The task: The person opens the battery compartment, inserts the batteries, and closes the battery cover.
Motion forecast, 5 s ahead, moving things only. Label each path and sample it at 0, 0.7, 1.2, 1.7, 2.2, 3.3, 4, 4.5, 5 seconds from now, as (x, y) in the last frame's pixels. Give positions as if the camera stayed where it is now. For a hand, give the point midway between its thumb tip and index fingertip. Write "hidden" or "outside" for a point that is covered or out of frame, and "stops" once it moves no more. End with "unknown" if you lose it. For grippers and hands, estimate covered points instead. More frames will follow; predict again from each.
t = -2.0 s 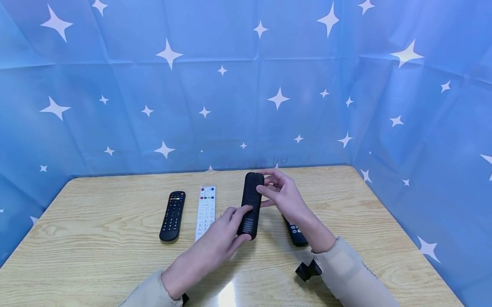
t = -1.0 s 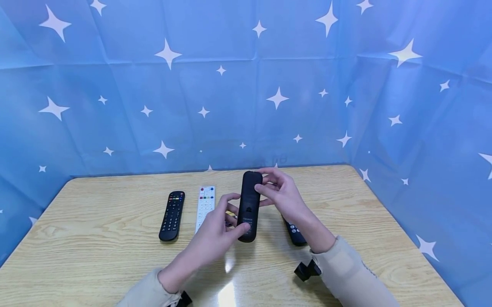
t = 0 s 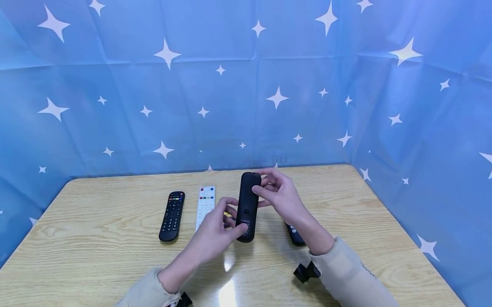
black rounded remote control: (248, 207) (246, 203) (243, 202) (241, 202) (242, 201) (252, 204) (262, 217) (265, 222) (265, 223)
white remote control: (205, 211) (205, 211) (205, 211) (205, 211) (205, 211) (205, 211) (207, 199) (208, 212) (209, 212)
left hand: (250, 215) (254, 218) (251, 215) (249, 211) (250, 215) (243, 216) (223, 215) (216, 214) (216, 209)
right hand: (260, 180) (259, 179) (255, 183) (250, 186) (252, 185) (255, 189) (260, 201) (262, 208) (262, 209)

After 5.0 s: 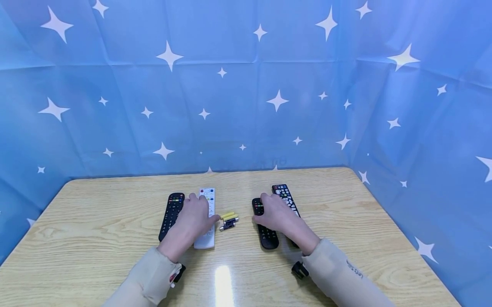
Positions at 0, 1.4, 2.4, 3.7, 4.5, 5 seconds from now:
black rounded remote control: (265, 225) (262, 214) stops
white remote control: (209, 213) (210, 210) (222, 200) (226, 197) stops
left hand: (216, 211) (217, 202) (226, 191) (228, 189) (231, 189) (233, 192)
right hand: (262, 211) (253, 207) (237, 218) (236, 221) (238, 222) (240, 223)

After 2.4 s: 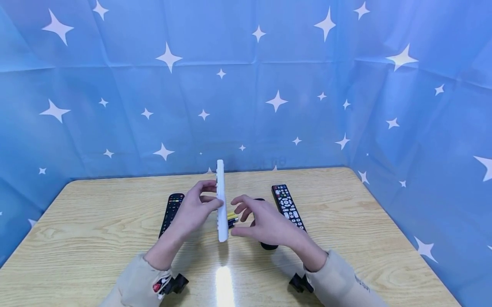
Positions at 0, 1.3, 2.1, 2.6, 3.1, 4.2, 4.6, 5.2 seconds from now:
white remote control: (221, 200) (225, 197) (227, 197) (228, 198) (225, 196) (215, 191) (210, 187) (211, 190)
white battery cover: hidden (234, 220) (237, 220) (240, 221) (241, 218) (243, 215) (242, 235) (242, 250)
left hand: (226, 191) (228, 189) (230, 189) (233, 192) (231, 191) (221, 187) (214, 185) (215, 186)
right hand: (236, 218) (235, 221) (238, 222) (239, 223) (241, 219) (244, 217) (244, 237) (247, 256)

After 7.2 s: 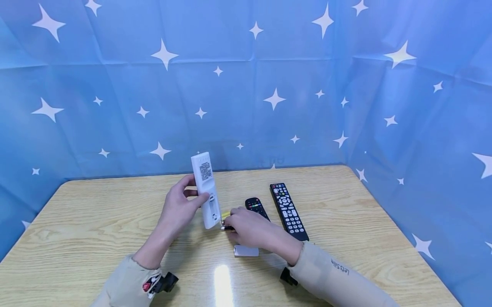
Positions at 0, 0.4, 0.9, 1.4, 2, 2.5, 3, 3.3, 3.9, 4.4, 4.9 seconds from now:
white remote control: (207, 190) (203, 190) (204, 192) (203, 193) (205, 193) (206, 193) (210, 193) (212, 193) (214, 193) stops
dark battery: (228, 228) (229, 233) (230, 234) (229, 233) (228, 222) (224, 217) stops
left hand: (211, 186) (207, 186) (206, 186) (206, 188) (208, 188) (210, 188) (214, 189) (217, 189) stops
right hand: (234, 235) (236, 237) (236, 237) (236, 238) (231, 222) (228, 215) (226, 212) (226, 211) (224, 209) (225, 208) (229, 199)

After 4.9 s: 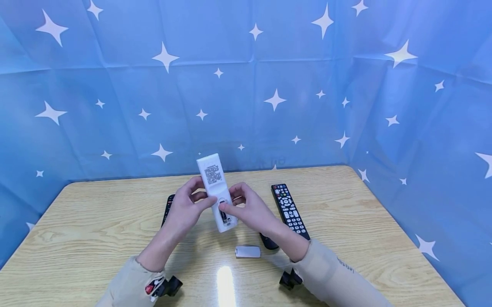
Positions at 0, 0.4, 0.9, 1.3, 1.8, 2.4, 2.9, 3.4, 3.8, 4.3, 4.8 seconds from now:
dark battery: (224, 216) (223, 215) (225, 216) (224, 216) (223, 217) (216, 215) (211, 217) stops
right hand: (230, 200) (226, 203) (226, 201) (225, 202) (224, 203) (232, 198) (237, 217) (238, 225) (242, 229) (245, 229) (245, 224)

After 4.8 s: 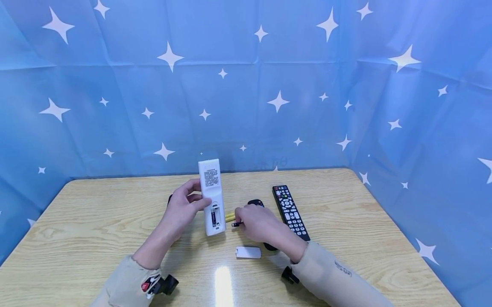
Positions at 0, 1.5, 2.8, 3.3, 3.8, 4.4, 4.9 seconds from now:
dark battery: (214, 218) (220, 216) stops
dark battery: (237, 224) (231, 214) (226, 209) stops
right hand: (246, 225) (236, 218) (231, 214) (233, 213) (233, 209) stops

